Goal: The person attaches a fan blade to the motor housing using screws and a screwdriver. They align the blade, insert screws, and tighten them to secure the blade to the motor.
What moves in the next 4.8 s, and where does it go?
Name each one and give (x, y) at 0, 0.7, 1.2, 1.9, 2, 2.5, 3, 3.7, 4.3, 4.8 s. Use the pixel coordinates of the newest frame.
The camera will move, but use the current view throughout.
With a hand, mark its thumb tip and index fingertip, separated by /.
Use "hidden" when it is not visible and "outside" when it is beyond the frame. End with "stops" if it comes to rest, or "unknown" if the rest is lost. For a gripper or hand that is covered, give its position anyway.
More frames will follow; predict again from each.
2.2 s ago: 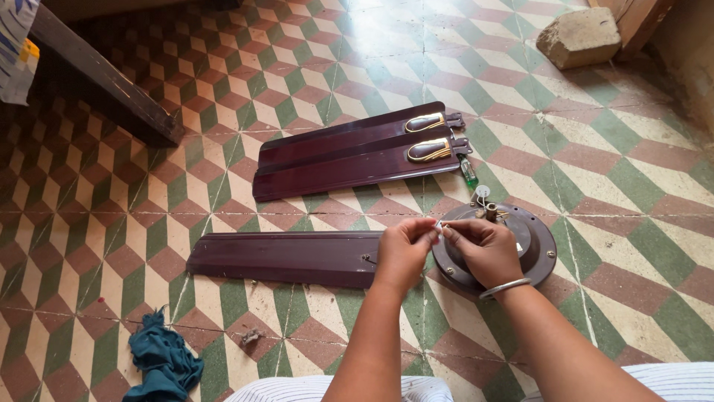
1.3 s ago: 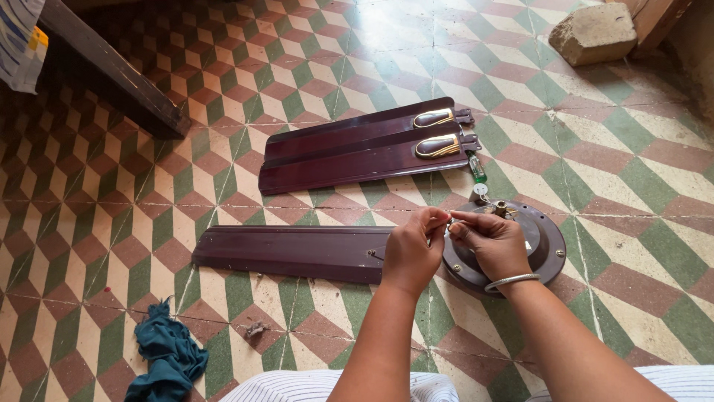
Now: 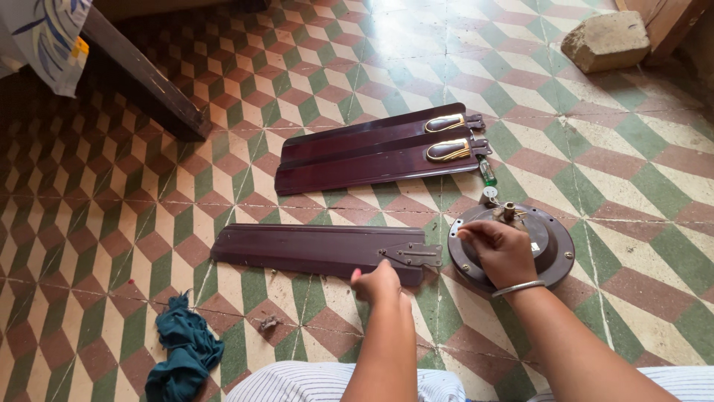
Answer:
left hand: (388, 261)/(362, 270) (393, 264)/(378, 259) (398, 257)/(389, 263) (399, 248)/(396, 262) (399, 248)/(396, 259) (399, 247)/(393, 263) (395, 242)/(390, 249) (395, 242)/(392, 250) stops
right hand: (463, 235)/(464, 228) (462, 236)/(466, 229) (449, 233)/(456, 229) (447, 231)/(447, 228) (447, 233)/(444, 230) (444, 236)/(448, 226) (444, 227)/(455, 216) (442, 231)/(453, 199) (442, 233)/(449, 210) (449, 231)/(442, 211)

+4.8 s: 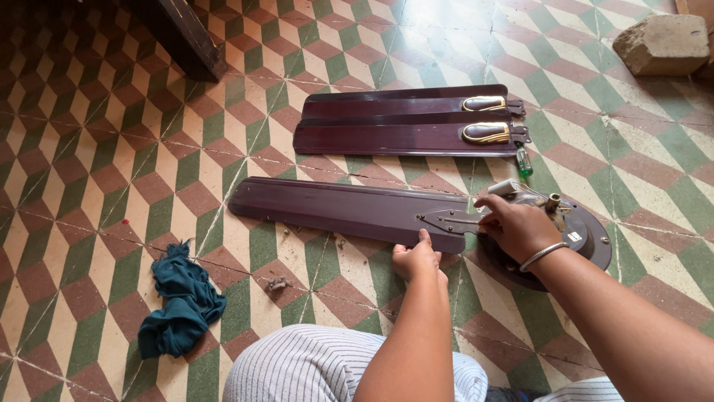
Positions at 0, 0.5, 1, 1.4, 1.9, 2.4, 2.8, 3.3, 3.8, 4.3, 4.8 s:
green-handled screwdriver: (523, 161) (523, 161) (523, 161) (523, 161) (523, 161) (523, 161) (523, 161) (523, 161) (523, 161) (513, 150) (492, 151)
left hand: (423, 229)/(420, 239) (424, 230)/(421, 239) (424, 228)/(419, 239) (423, 222)/(418, 231) (422, 222)/(415, 229) (422, 226)/(417, 233) (422, 228)/(415, 238) (423, 231)/(418, 249) (481, 176)/(461, 184) (534, 191)/(515, 172) (525, 160)/(513, 158)
right hand: (484, 225)/(480, 205) (487, 227)/(480, 208) (488, 222)/(482, 211) (493, 218)/(487, 204) (494, 224)/(483, 206) (492, 227)/(480, 205) (485, 249)/(480, 217) (489, 274)/(477, 224) (477, 275)/(469, 241) (467, 267)/(460, 249) (476, 275)/(471, 251)

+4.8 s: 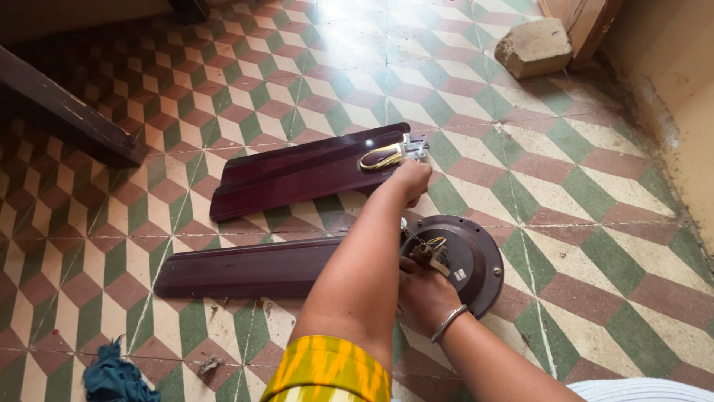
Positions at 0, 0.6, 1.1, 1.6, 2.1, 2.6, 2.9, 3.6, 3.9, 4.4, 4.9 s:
dull maroon fan blade with bare bracket: (266, 271) (266, 271) (266, 271) (266, 271) (266, 271) (266, 271) (266, 271) (266, 271) (274, 263) (277, 262) (281, 262)
green-handled screwdriver: (384, 180) (307, 210) (280, 267) (230, 282) (257, 278) (276, 267) (291, 258) (241, 293) (283, 313) (293, 312) (296, 311)
left hand: (431, 174)/(421, 175) (298, 205)/(298, 208) (263, 251)/(277, 268) (238, 248)/(250, 261) (281, 264)/(278, 257) (261, 249)/(283, 249) (273, 241)/(292, 243) (223, 254)/(244, 267) (283, 267)/(283, 286) (294, 280)/(284, 287) (297, 282)/(285, 285)
right hand: (393, 304)/(386, 282) (392, 299)/(384, 258) (395, 307)/(376, 240) (391, 300)/(377, 244) (428, 258)/(468, 208) (428, 255)/(455, 222) (430, 251)/(455, 222) (427, 255)/(455, 222) (425, 256)/(460, 223) (422, 250)/(461, 224) (430, 254)/(448, 232)

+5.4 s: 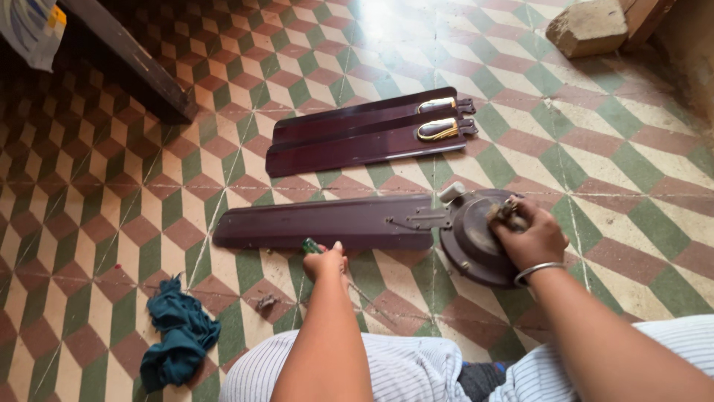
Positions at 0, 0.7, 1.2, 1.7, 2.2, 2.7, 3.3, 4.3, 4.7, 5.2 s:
round fan motor housing: (498, 236) (519, 232) (511, 230) stops
green-handled screwdriver: (335, 268) (340, 265) (342, 264) (355, 277) (371, 292) stops
small metal screw: hidden (462, 275) (462, 275) (462, 275) (462, 275) (459, 255) (455, 229) (453, 226) (444, 228) (445, 227)
left hand: (339, 246)/(328, 250) (351, 251)/(337, 249) (351, 246)/(340, 246) (372, 271)/(352, 264) (460, 281)/(452, 269) (457, 280)/(454, 276) (457, 242)/(448, 237) (441, 271)/(440, 268) (439, 229)/(438, 223) (441, 228)/(442, 221)
right hand: (491, 223)/(512, 206) (515, 215)/(531, 196) (504, 215)/(523, 195) (502, 218)/(522, 198) (501, 218)/(523, 198) (501, 219)/(521, 193) (465, 221)/(473, 203) (459, 225)/(454, 223) (457, 230)/(450, 225) (453, 228)/(449, 223)

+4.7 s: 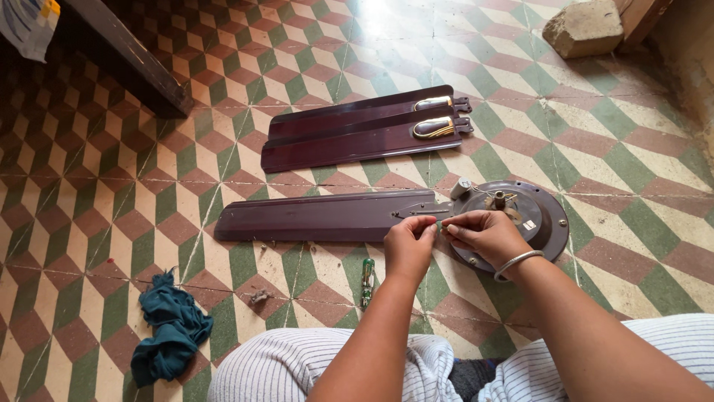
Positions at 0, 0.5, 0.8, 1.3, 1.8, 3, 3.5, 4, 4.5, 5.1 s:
small metal screw: (440, 226) (441, 225) (443, 221) (447, 222) (455, 222) (452, 205) (451, 206) hidden hidden hidden
left hand: (434, 226)/(433, 221) (437, 225)/(438, 218) (439, 224)/(440, 217) (424, 227)/(418, 219) (390, 223)/(384, 237) (390, 238)/(380, 235) (387, 230)/(378, 234) (386, 224)/(379, 230) (389, 230)/(382, 235) (390, 232)/(380, 235)
right hand: (453, 227)/(445, 223) (448, 226)/(444, 221) (451, 223)/(448, 214) (452, 224)/(449, 219) (459, 226)/(457, 220) (454, 207)/(455, 204) (455, 205)/(454, 200) (449, 214)/(454, 211) (458, 216)/(455, 214) (452, 215)/(449, 212)

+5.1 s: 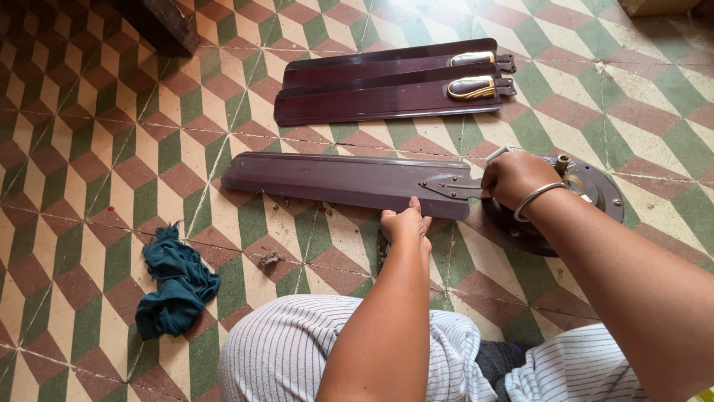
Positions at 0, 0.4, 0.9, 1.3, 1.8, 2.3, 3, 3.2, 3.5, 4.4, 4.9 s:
round fan motor housing: (554, 204) (554, 204) (554, 204) (552, 203) (556, 207) (555, 207) (555, 207) (554, 207) (553, 208) (556, 226) (551, 220)
green-handled screwdriver: (382, 251) (382, 251) (382, 251) (382, 251) (402, 224) (432, 186) (460, 177) (464, 177) (475, 180) (477, 190) (471, 192)
left hand: (416, 205)/(404, 207) (417, 202)/(406, 209) (415, 202)/(405, 210) (416, 202)/(402, 207) (396, 243)/(368, 241) (422, 181)/(419, 151) (450, 173)/(445, 142) (460, 169)/(449, 144) (484, 171)/(465, 149) (486, 171)/(458, 155) (473, 176)/(452, 165)
right hand: (490, 192)/(487, 188) (486, 192)/(483, 188) (498, 205)/(481, 184) (494, 210)/(483, 182) (494, 213)/(487, 185) (497, 213)/(491, 180) (493, 217)/(496, 164) (493, 217)/(497, 165) (494, 217)/(493, 167) (560, 238)/(584, 168) (554, 267)/(561, 187)

